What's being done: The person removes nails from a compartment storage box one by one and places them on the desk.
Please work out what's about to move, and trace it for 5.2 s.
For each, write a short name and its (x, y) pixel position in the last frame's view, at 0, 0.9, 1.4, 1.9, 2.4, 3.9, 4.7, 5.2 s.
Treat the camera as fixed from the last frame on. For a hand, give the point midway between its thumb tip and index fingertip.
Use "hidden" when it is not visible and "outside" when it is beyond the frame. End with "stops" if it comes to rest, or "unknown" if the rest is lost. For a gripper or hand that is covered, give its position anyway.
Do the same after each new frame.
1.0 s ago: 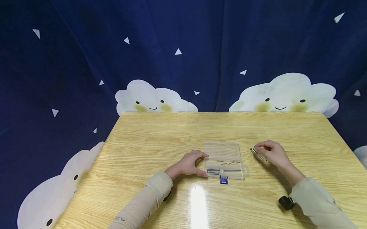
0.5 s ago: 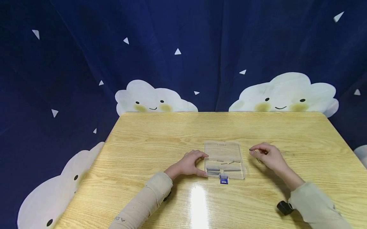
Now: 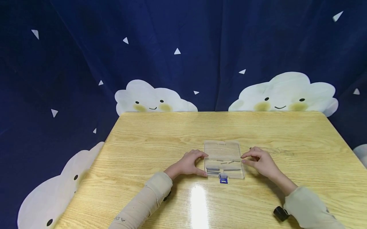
thin metal nail: (232, 170) (232, 170) (231, 171) (230, 170) (230, 171) (233, 168) (241, 158) (250, 153)
right hand: (243, 159) (232, 171) (229, 172) (226, 172) (226, 172) (229, 169) (238, 159) (246, 154)

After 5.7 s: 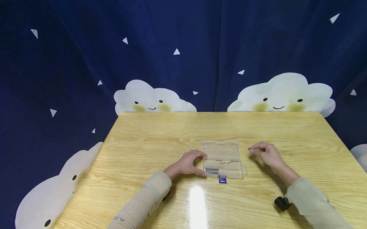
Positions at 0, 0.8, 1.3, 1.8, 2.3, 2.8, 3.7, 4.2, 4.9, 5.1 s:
right hand: (252, 149) (257, 148) (258, 148) (252, 152) (244, 155) (233, 159) (214, 168) (211, 170) stops

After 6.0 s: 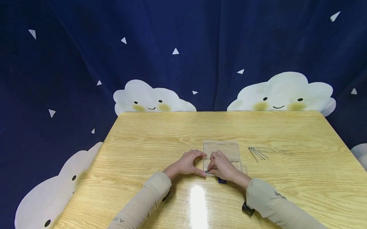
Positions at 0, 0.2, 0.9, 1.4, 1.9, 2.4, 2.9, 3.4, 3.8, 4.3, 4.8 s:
thin metal nail: (210, 170) (210, 170) (211, 170) (213, 168) (219, 167) (227, 167) (238, 166) (247, 166) (254, 166) (260, 169) (262, 169)
right hand: (209, 172) (209, 172) (209, 171) (210, 169) (216, 168) (225, 168) (234, 167) (245, 167) (252, 167) (257, 168) (259, 166)

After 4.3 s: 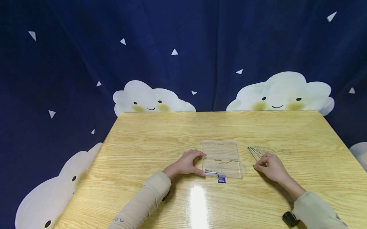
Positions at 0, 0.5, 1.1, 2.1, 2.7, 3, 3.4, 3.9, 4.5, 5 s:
right hand: (256, 167) (258, 165) (249, 163) (227, 164) (217, 168) (213, 169) (210, 169) (209, 171) stops

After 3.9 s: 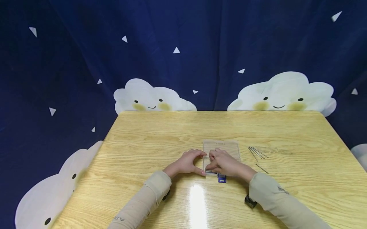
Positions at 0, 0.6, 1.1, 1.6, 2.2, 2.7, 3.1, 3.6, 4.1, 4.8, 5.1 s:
thin metal nail: (211, 170) (211, 171) (211, 170) (211, 169) (212, 167) (215, 163) (221, 161) (229, 160) (237, 161) (249, 163) (253, 164)
right hand: (210, 170) (207, 172) (207, 172) (208, 171) (209, 165) (212, 159) (217, 157) (225, 157) (234, 157) (245, 159) (250, 159)

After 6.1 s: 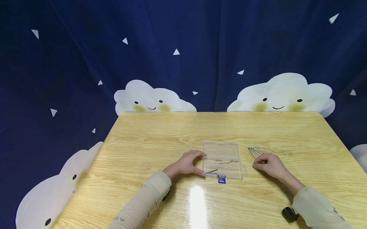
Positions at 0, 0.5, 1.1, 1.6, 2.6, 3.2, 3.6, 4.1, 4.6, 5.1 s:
right hand: (254, 164) (251, 162) (237, 160) (225, 162) (213, 170) (211, 173) stops

